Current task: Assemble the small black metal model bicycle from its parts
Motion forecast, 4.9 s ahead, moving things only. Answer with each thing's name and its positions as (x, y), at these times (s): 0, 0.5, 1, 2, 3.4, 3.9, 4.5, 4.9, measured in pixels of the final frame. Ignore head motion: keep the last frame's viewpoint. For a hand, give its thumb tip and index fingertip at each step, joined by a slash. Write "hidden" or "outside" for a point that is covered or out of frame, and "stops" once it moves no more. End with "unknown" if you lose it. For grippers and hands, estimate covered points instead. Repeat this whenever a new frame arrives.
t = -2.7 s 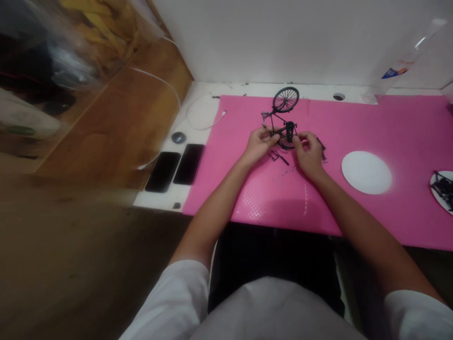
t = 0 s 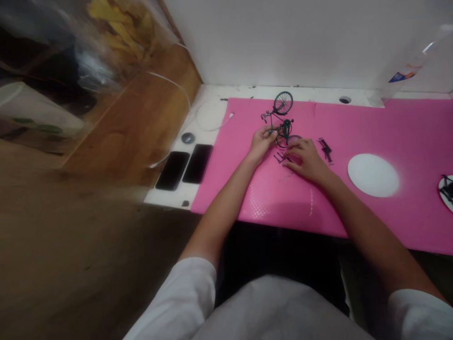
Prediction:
black model bicycle frame with front wheel: (280, 122) (280, 122) (281, 122) (282, 123) (287, 128) stops
left hand: (278, 131)/(278, 126) (278, 131)/(278, 126) (280, 131)/(279, 127) (278, 133)/(279, 129) (287, 138)/(283, 133) (288, 138)/(284, 134) (289, 140)/(284, 135) (289, 148)/(284, 135)
right hand: (282, 164)/(282, 158) (290, 168)/(292, 168) (291, 170)/(291, 173) (284, 160)/(281, 163) (286, 151)/(284, 151) (286, 152)/(285, 152) (288, 151)/(288, 150) (288, 149)/(293, 148)

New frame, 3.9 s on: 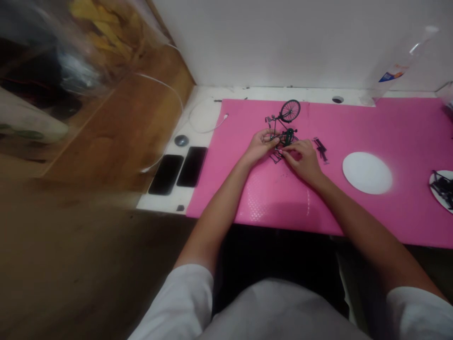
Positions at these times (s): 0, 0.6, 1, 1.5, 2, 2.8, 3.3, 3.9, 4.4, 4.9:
black model bicycle frame with front wheel: (282, 128) (284, 129) (284, 129) (283, 130) (283, 128) (284, 127) (282, 127) (283, 125) (277, 121) (266, 116)
left hand: (283, 139)/(279, 134) (284, 141)/(279, 136) (284, 148)/(279, 136) (285, 150)/(279, 136) (285, 149)/(278, 134) (286, 149)/(279, 134) (286, 149)/(281, 134) (288, 147)/(284, 135) (285, 142)/(280, 132) (279, 133)/(271, 125)
right hand: (281, 152)/(281, 152) (283, 151)/(284, 150) (283, 149)/(288, 148) (288, 146)/(291, 146) (289, 142)/(289, 146) (287, 143)/(289, 146) (288, 144)/(290, 146) (288, 143)/(291, 145) (299, 135)/(296, 141) (289, 158)/(290, 161)

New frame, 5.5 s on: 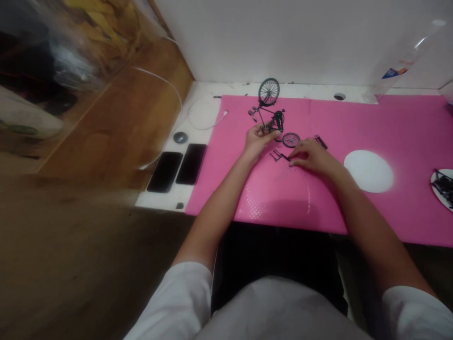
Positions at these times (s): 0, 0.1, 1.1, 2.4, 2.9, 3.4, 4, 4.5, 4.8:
black model bicycle frame with front wheel: (268, 113) (269, 113) (270, 116) (276, 120) (279, 122) (274, 119) stops
left hand: (282, 132)/(274, 124) (282, 131)/(274, 124) (282, 135)/(273, 129) (285, 140)/(277, 131) (288, 141)/(279, 133) (283, 138)/(275, 129) stops
right hand: (288, 163)/(287, 160) (287, 164)/(287, 160) (291, 156)/(293, 161) (290, 144)/(290, 141) (295, 143)/(294, 138) (288, 150)/(288, 150) (285, 155)/(287, 159) (307, 138)/(308, 136) (312, 142)/(315, 138)

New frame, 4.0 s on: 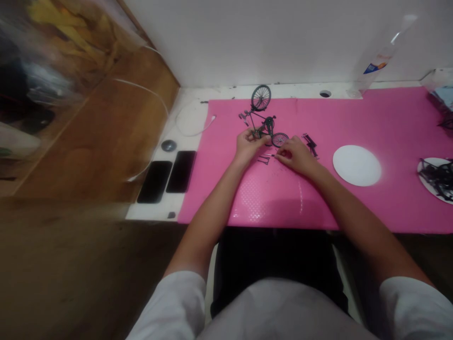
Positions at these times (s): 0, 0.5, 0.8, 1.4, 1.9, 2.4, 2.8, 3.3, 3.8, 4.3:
black model rear rack: (311, 144) (307, 142) (304, 140) (293, 150) (293, 150) (292, 148) hidden hidden hidden (294, 147)
right hand: (276, 155)/(278, 158) (295, 136)/(296, 134) (302, 140)/(304, 135) (292, 142)/(291, 140) (292, 141)/(289, 141) (290, 141)/(286, 142) (273, 157)/(272, 156) (269, 164)/(265, 156) (275, 151)/(273, 145) (282, 143)/(278, 143)

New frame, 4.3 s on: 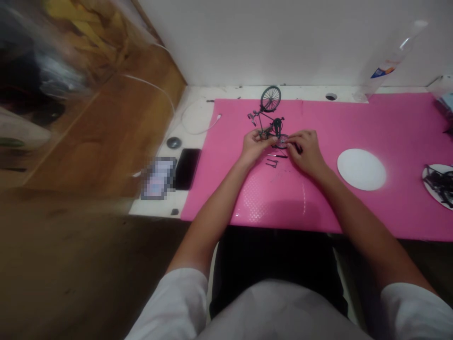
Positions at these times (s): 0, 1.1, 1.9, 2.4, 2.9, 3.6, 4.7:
black model bicycle frame with front wheel: (268, 119) (266, 118) (271, 121) (272, 122) (276, 124) (275, 124) (280, 126)
left hand: (279, 138)/(270, 131) (277, 137)/(269, 129) (281, 141)/(272, 132) (281, 142)/(273, 133) (283, 144)/(275, 135) (282, 144)/(275, 134) (285, 146)/(279, 137)
right hand: (287, 144)/(283, 144) (287, 144)/(287, 145) (283, 145)/(281, 146) (283, 145)/(282, 145) (282, 145)/(283, 146) (285, 146)/(283, 146) (286, 141)/(291, 155)

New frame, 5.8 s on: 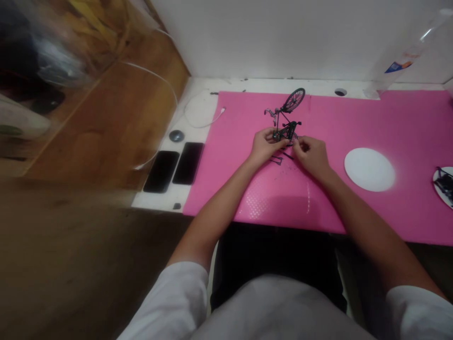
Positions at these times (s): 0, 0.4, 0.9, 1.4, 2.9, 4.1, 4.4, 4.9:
black model bicycle frame with front wheel: (285, 122) (285, 120) (286, 121) (283, 119) (283, 120) (278, 115) stops
left hand: (290, 142)/(283, 133) (290, 141)/(283, 133) (292, 142)/(284, 133) (290, 141)/(282, 132) (290, 140)/(282, 132) (288, 134)/(277, 129) stops
right hand: (293, 141)/(297, 152) (292, 140)/(296, 147) (294, 136)/(296, 152) (293, 140)/(295, 147) (289, 141)/(296, 144) (292, 140)/(290, 139) (285, 150)/(286, 141) (296, 136)/(292, 137)

